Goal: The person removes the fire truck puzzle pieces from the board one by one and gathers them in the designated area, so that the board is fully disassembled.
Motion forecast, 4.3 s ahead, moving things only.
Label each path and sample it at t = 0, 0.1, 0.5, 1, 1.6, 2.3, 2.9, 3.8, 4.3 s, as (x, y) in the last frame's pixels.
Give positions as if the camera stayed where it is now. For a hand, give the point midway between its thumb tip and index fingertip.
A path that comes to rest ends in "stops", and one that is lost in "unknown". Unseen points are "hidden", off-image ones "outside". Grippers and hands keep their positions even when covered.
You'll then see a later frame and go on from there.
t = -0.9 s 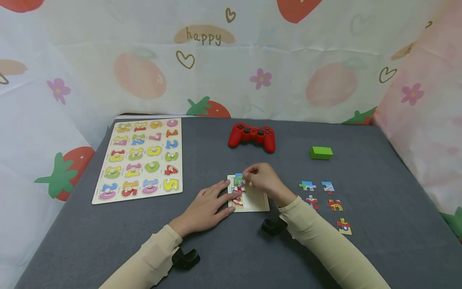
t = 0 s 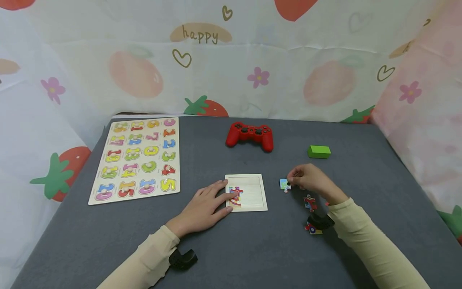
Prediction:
red, white and blue puzzle piece: (235, 192) (235, 192) (235, 192) (235, 192) (234, 193) (235, 193) (236, 191) (289, 200) (288, 200)
right hand: (282, 177) (282, 177) (282, 175) (259, 175) (234, 188) (234, 184) (236, 182) (285, 191) (283, 191)

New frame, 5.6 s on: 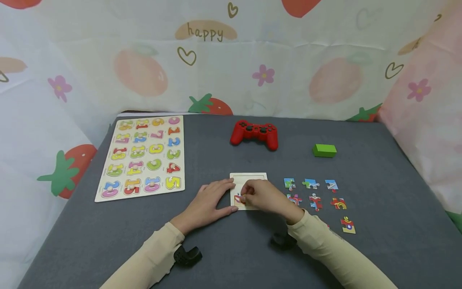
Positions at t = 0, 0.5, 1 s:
tan and red puzzle piece: (240, 201) (240, 201) (281, 201)
right hand: (239, 194) (241, 192) (276, 193)

